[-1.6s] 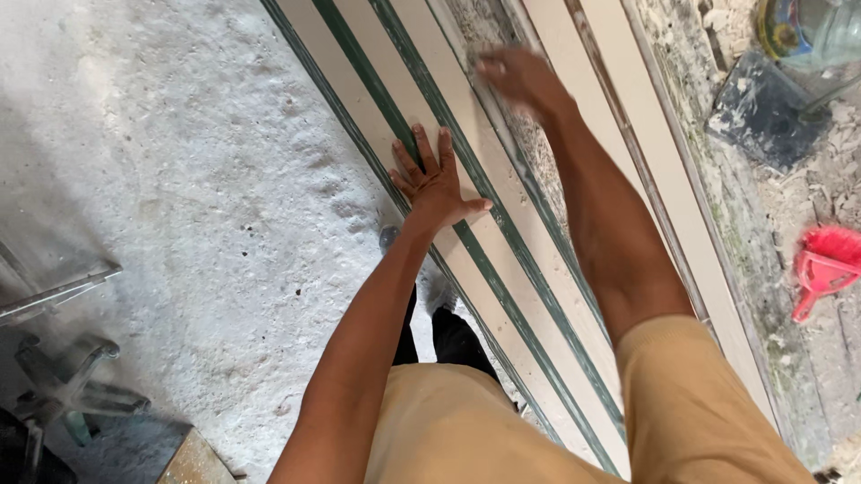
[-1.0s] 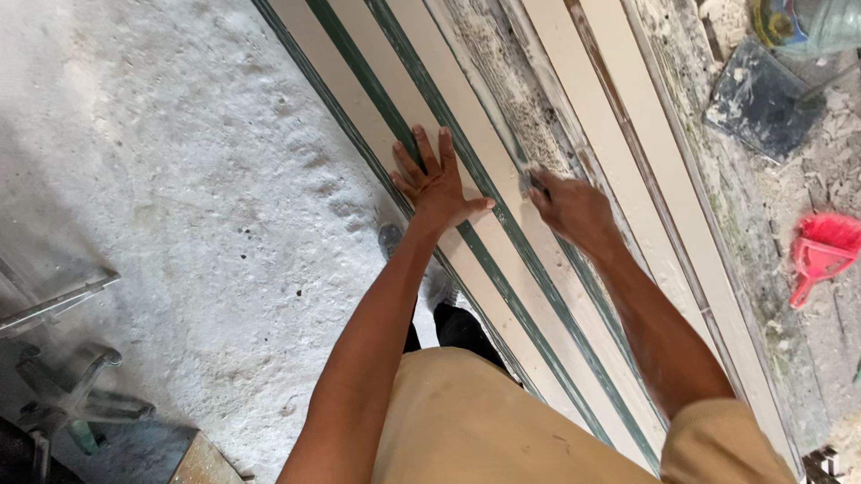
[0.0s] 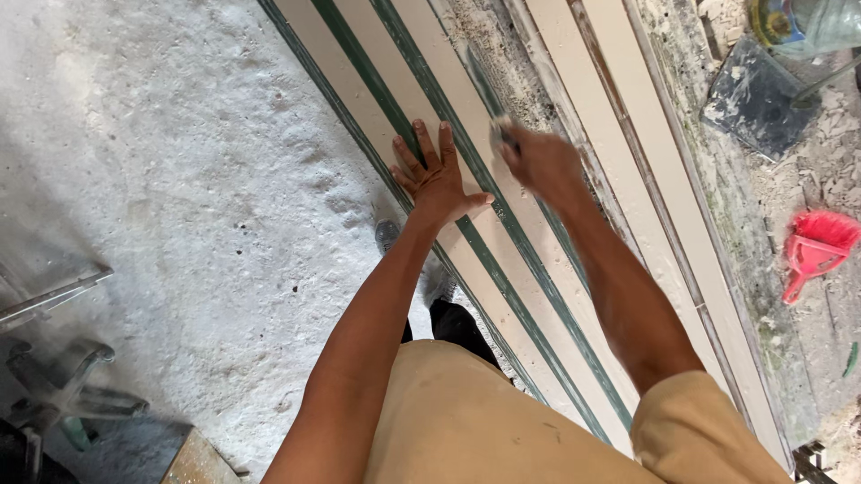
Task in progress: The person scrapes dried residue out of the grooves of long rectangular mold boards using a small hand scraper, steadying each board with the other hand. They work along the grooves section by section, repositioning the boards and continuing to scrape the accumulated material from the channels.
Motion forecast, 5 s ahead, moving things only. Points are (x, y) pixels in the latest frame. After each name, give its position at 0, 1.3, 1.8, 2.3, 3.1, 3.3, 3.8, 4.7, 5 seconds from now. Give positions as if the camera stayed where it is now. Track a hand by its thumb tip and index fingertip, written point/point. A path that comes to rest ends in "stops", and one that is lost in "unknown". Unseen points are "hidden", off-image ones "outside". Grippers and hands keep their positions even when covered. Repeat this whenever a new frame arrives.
small hand scraper: (504, 136) (505, 123) (457, 29) outside outside outside (462, 55) (471, 60) outside
left hand: (493, 201)/(440, 124) (498, 206)/(453, 135) (480, 194)/(455, 124) (397, 33)/outside (394, 50)/outside (393, 45)/outside (394, 53)/outside stops
right hand: (495, 146)/(502, 124) (486, 120)/(494, 95) (439, 30)/(445, 13) outside outside outside (457, 71)/(469, 52) (449, 58)/(462, 32) outside

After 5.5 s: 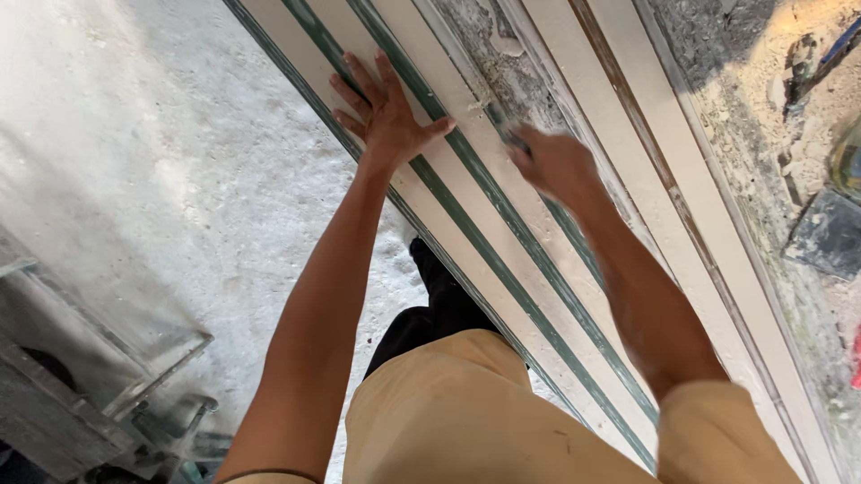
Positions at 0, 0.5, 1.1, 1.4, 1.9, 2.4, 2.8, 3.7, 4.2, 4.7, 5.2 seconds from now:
small hand scraper: (514, 140) (516, 155) (504, 131) (462, 67) (477, 96) (457, 72) (472, 91) outside outside (448, 9) (497, 135)
left hand: (460, 119)/(378, 37) (453, 144)/(377, 56) (460, 150)/(387, 69) (461, 151)/(392, 74) (462, 152)/(392, 76) (460, 153)/(390, 77) (461, 155)/(388, 76) (462, 152)/(386, 77) (465, 147)/(388, 71) (466, 147)/(390, 74) (460, 154)/(387, 73)
right hand: (503, 149)/(506, 126) (499, 150)/(506, 128) (491, 135)/(501, 111) (459, 81)/(466, 58) (473, 110)/(486, 89) (445, 78)/(457, 56) (451, 92)/(460, 64) outside outside (419, 1)/outside (468, 75)/(473, 83)

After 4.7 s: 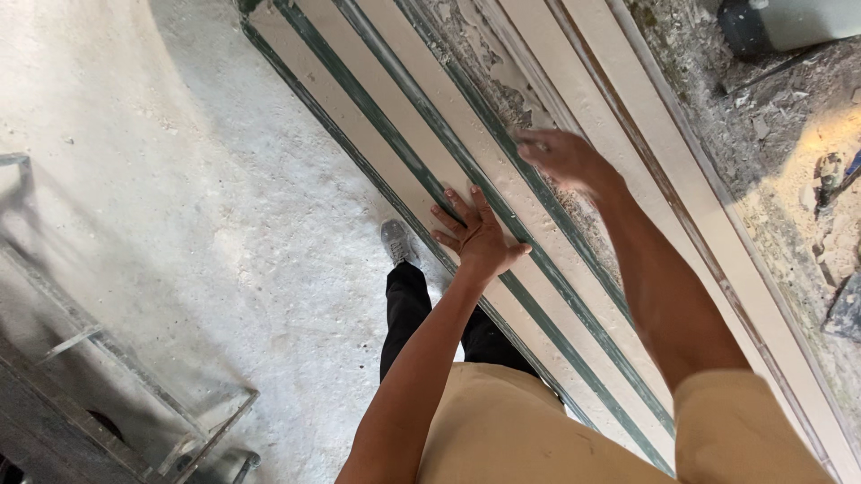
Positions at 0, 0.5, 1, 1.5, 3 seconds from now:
small hand scraper: (530, 144) (569, 240) (690, 433) (658, 346) (580, 177)
left hand: (536, 244)/(467, 183) (529, 248)/(465, 182) (514, 250)/(447, 180) (512, 248)/(447, 180) (495, 197)/(442, 119)
right hand: (509, 142)/(503, 127) (545, 192)/(545, 194) (676, 398)/(681, 391) (648, 359)/(652, 337) (573, 199)/(573, 166)

